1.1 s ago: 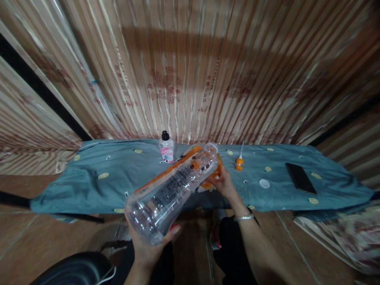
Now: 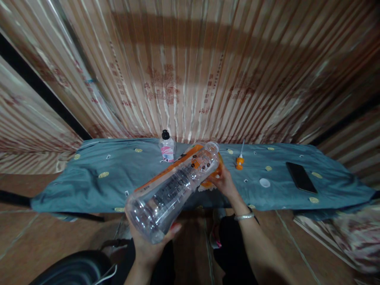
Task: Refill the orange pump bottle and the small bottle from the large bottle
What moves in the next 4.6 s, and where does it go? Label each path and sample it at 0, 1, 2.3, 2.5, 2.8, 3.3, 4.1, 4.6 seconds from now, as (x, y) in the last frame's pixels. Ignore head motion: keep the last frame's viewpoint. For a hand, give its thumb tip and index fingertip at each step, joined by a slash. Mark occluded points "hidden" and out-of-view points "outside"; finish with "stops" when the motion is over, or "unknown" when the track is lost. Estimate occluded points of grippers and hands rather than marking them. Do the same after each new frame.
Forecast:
left hand: (175, 219)/(141, 197) (175, 218)/(142, 196) (175, 217)/(144, 197) (175, 216)/(144, 198) (176, 216)/(142, 196) (176, 216)/(145, 198) (172, 212)/(145, 195) (175, 210)/(147, 191)

